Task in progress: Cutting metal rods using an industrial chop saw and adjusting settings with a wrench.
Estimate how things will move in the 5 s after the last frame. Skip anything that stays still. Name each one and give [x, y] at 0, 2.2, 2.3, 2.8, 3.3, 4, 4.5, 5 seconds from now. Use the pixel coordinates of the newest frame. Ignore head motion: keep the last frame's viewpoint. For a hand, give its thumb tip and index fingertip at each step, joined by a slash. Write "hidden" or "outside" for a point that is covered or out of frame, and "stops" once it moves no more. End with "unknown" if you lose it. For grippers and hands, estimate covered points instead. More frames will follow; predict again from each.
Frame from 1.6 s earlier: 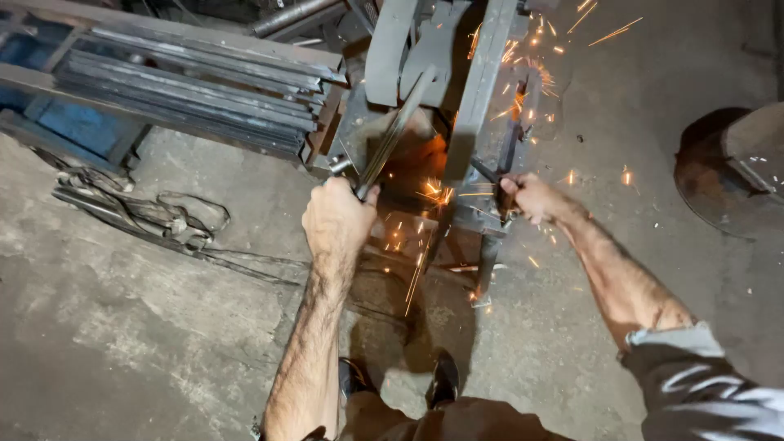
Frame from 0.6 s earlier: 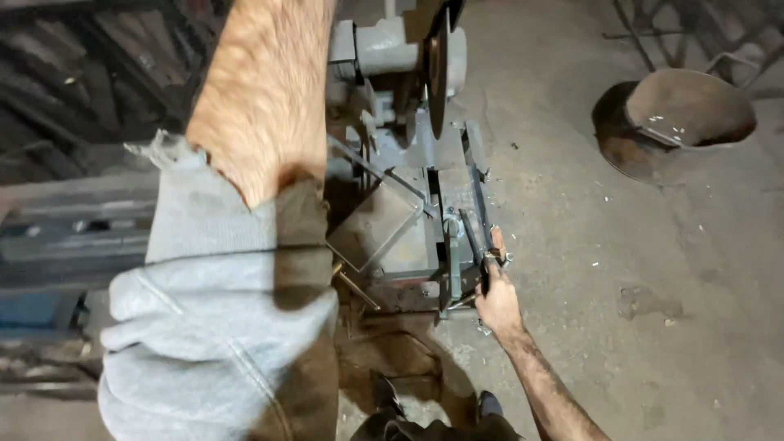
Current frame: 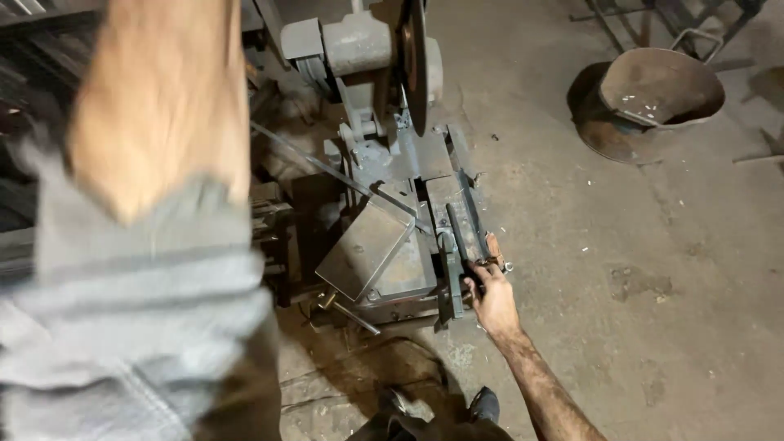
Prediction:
grey chop saw head with lever and cutting disc: [382, 49] [385, 123] [385, 124] [387, 133] [382, 130] [367, 124] stops
short dark metal rod: [461, 245] [459, 272] stops
left hand: outside [280, 303]/[368, 294] [297, 322]/[381, 313] [319, 353]/[387, 344] [332, 353]/[394, 335] [379, 321]/[358, 271] [384, 335]/[361, 284] [389, 343]/[363, 292]
right hand: [470, 281]/[470, 264] [579, 396]/[573, 396] [573, 383]/[570, 382] [554, 403]/[550, 397] [558, 402]/[557, 404] [554, 386]/[551, 383] [552, 384]/[549, 382] [554, 388]/[554, 388]

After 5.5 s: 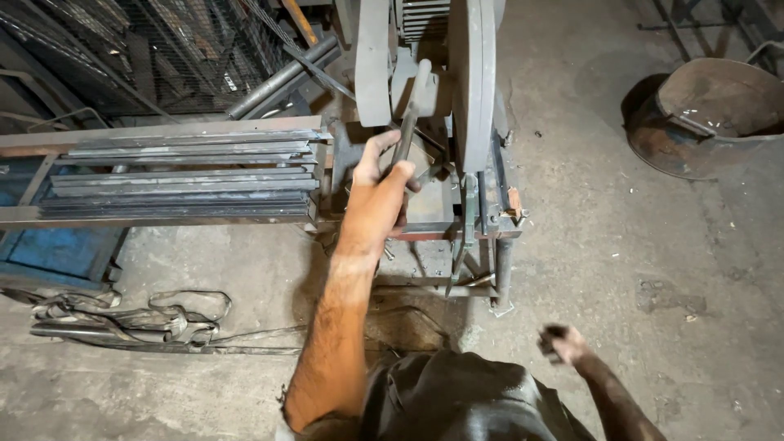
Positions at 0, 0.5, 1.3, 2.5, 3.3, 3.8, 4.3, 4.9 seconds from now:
grey chop saw head with lever and cutting disc: [429, 61] [427, 65] [441, 6] [457, 7] stops
steel vise T-handle: [365, 216] [365, 216] [365, 216] [367, 229] [373, 227] [365, 217] [351, 212] [350, 202]
left hand: [409, 167]/[401, 136] [413, 186]/[398, 150] outside [358, 208]/[356, 211] [368, 225]/[375, 240] [379, 223]/[386, 234] [371, 216]/[360, 220] [370, 211]/[358, 213]
right hand: [540, 330]/[538, 329] [515, 234]/[503, 254] [481, 334]/[484, 337] [390, 257]/[397, 272] [420, 270]/[429, 276] [457, 311]/[464, 316] [467, 320]/[475, 326] [481, 334]/[489, 338]

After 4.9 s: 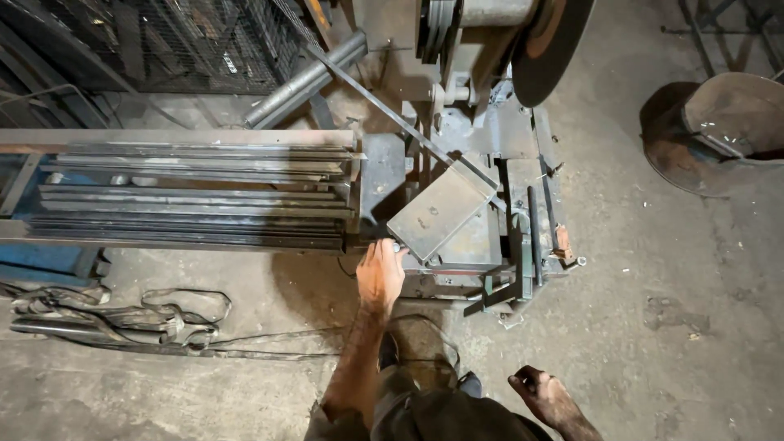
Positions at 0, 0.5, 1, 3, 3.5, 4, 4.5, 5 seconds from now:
long thin steel bar: [368, 96] [368, 96] [368, 96] [349, 10] outside [377, 148] [308, 170] [247, 179]
steel vise T-handle: [393, 247] [390, 253] [395, 257] [377, 217] stops
left hand: [405, 247]/[391, 249] [383, 260]/[378, 258] [407, 258]/[421, 270] [381, 46]/[388, 59] outside [401, 174]/[422, 178] [248, 162]/[262, 172] [238, 192]/[230, 192]

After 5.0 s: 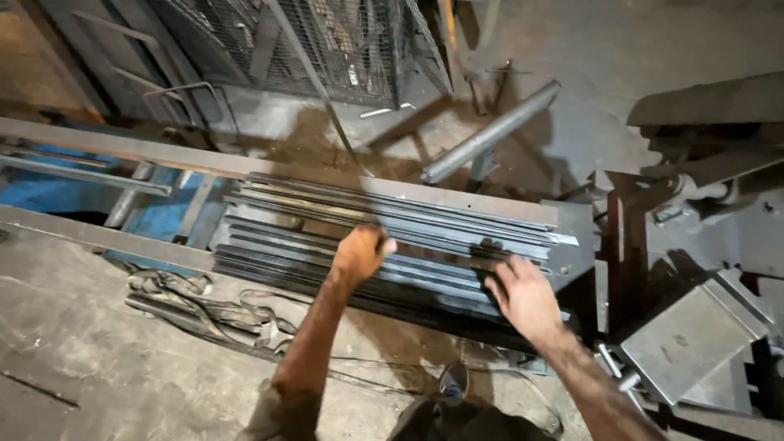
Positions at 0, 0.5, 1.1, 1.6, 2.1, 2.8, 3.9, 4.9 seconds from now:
long thin steel bar: [410, 239] [391, 218] hidden hidden hidden hidden hidden hidden
long thin steel bar: [392, 261] [392, 253] [629, 343] [579, 165] [566, 186] [564, 190] [578, 186] [576, 188]
steel vise T-handle: [625, 381] [625, 381] [625, 381] [625, 381] [625, 381] [625, 381] [613, 352] [629, 355]
left hand: [391, 246]/[380, 241] [380, 276]/[385, 263] [592, 326]/[619, 322] [613, 206]/[623, 201] [571, 186]/[576, 181] [584, 202]/[587, 198] [639, 242]/[647, 243] [633, 241]/[641, 244]
right hand: [489, 282]/[492, 266] [499, 295]/[505, 285] outside outside outside outside [548, 340]/[579, 364] [598, 361]/[557, 339]

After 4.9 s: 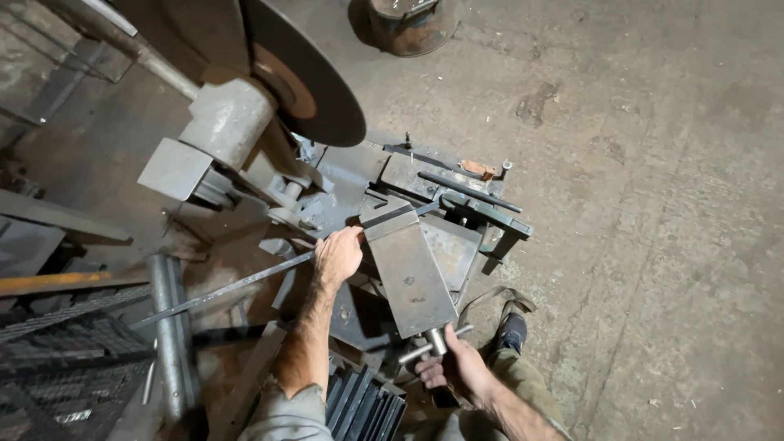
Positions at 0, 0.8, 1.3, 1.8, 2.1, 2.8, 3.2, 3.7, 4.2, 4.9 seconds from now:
long thin steel bar: [290, 263] [283, 265] [288, 263] [285, 265] [285, 268] [287, 270] [286, 265] [302, 258] [318, 245] [317, 245]
steel vise T-handle: [436, 344] [430, 344] [432, 344] [430, 340] [430, 343] [435, 347] [437, 343] [452, 329] [496, 283] [465, 313]
left hand: [354, 240]/[358, 231] [351, 241]/[355, 233] [355, 240]/[358, 231] [355, 238]/[360, 231] [356, 241]/[360, 232] [358, 240]/[362, 233] [361, 239]/[364, 231] [362, 238]/[366, 231] [358, 240]/[363, 225] [389, 277]/[388, 281]
right hand: [447, 326]/[422, 350] [432, 335]/[429, 338] [449, 328]/[441, 339] [456, 349]/[465, 322] [455, 348]/[470, 323] [444, 329]/[424, 363] [444, 327]/[436, 361] [436, 332]/[421, 353] [497, 303]/[499, 303] [477, 305]/[496, 321]

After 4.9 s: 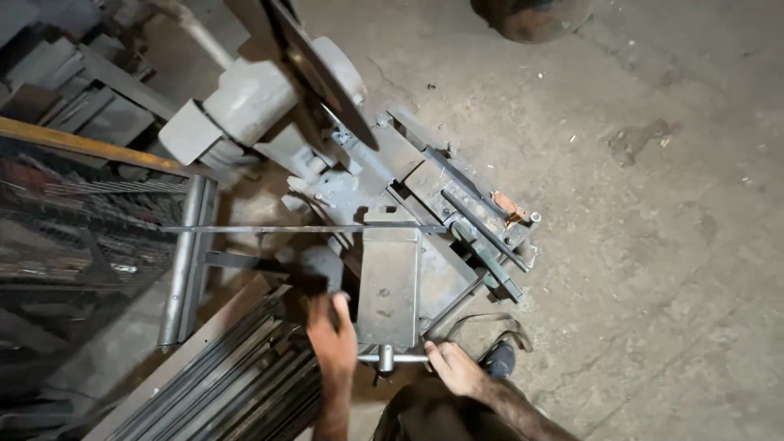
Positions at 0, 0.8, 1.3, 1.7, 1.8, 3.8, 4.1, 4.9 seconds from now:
grey chop saw head with lever and cutting disc: [270, 86] [270, 86] [270, 86] [270, 86] [270, 86] hidden [321, 141] [319, 142]
short dark metal rod: [485, 230] [485, 230] [485, 230] [485, 230] [485, 230] [511, 209] [486, 208] [460, 230]
steel vise T-handle: [387, 359] [360, 379] [373, 374] [383, 374] [382, 374] hidden outside hidden
left hand: [337, 294]/[341, 295] [348, 335]/[352, 365] [305, 347]/[330, 341] [314, 330]/[344, 337] [316, 331]/[347, 340] unknown
right hand: [426, 348]/[441, 370] [418, 361]/[431, 357] [528, 326]/[534, 322] [430, 361]/[450, 352] [423, 359]/[441, 353] [552, 230]/[552, 242] [526, 222]/[525, 235] [492, 244]/[479, 233]

